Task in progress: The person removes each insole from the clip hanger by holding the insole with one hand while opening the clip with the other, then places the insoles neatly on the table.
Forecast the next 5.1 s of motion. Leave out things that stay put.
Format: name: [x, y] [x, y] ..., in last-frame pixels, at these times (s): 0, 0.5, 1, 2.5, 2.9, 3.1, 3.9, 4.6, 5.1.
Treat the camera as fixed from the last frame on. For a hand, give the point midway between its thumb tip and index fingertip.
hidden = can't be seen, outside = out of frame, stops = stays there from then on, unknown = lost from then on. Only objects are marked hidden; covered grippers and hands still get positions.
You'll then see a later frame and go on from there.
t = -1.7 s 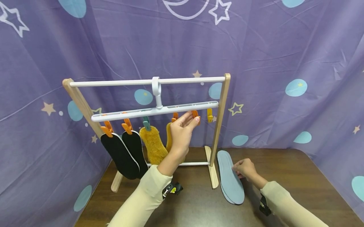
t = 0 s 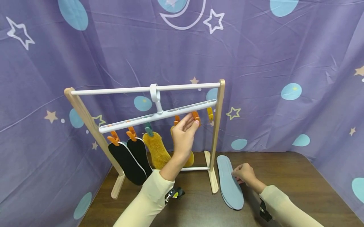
left hand: [191, 117] [186, 123] [169, 122] [175, 117] stops
right hand: [230, 175] [230, 175] [230, 175] [231, 175] [226, 169] [219, 166] [202, 153] [193, 145] [188, 144]

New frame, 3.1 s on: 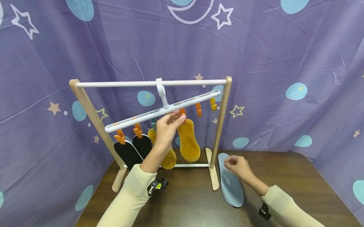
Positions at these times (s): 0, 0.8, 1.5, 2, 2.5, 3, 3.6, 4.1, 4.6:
yellow fuzzy insole: [188, 141] [188, 141] [188, 141] [188, 141] [189, 146] [188, 148] stops
right hand: [221, 164] [205, 151] [196, 142] [191, 141] [189, 143] stops

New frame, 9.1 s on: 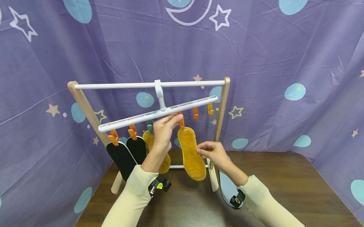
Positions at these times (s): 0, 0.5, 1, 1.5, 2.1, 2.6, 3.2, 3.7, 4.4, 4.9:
yellow fuzzy insole: [191, 154] [194, 154] [198, 156] [203, 159] [212, 164] [220, 168] [230, 168] [231, 170] [231, 172] [229, 173]
right hand: [192, 150] [195, 151] [199, 153] [205, 155] [213, 160] [221, 164] [231, 164] [231, 164] [230, 167] [229, 167]

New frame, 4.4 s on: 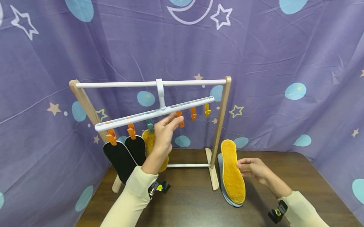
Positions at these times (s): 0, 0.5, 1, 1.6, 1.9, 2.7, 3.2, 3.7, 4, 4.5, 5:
yellow fuzzy insole: [231, 172] [229, 172] [229, 172] [230, 172] [230, 175] [229, 176] [230, 178] stops

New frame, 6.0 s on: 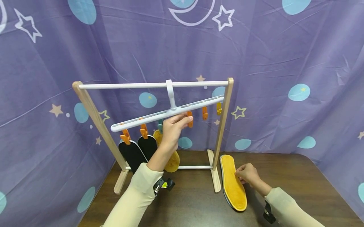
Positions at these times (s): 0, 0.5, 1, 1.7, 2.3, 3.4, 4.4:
left hand: [187, 116] [185, 116] [186, 116] [187, 116] [187, 116] [183, 122] [157, 127]

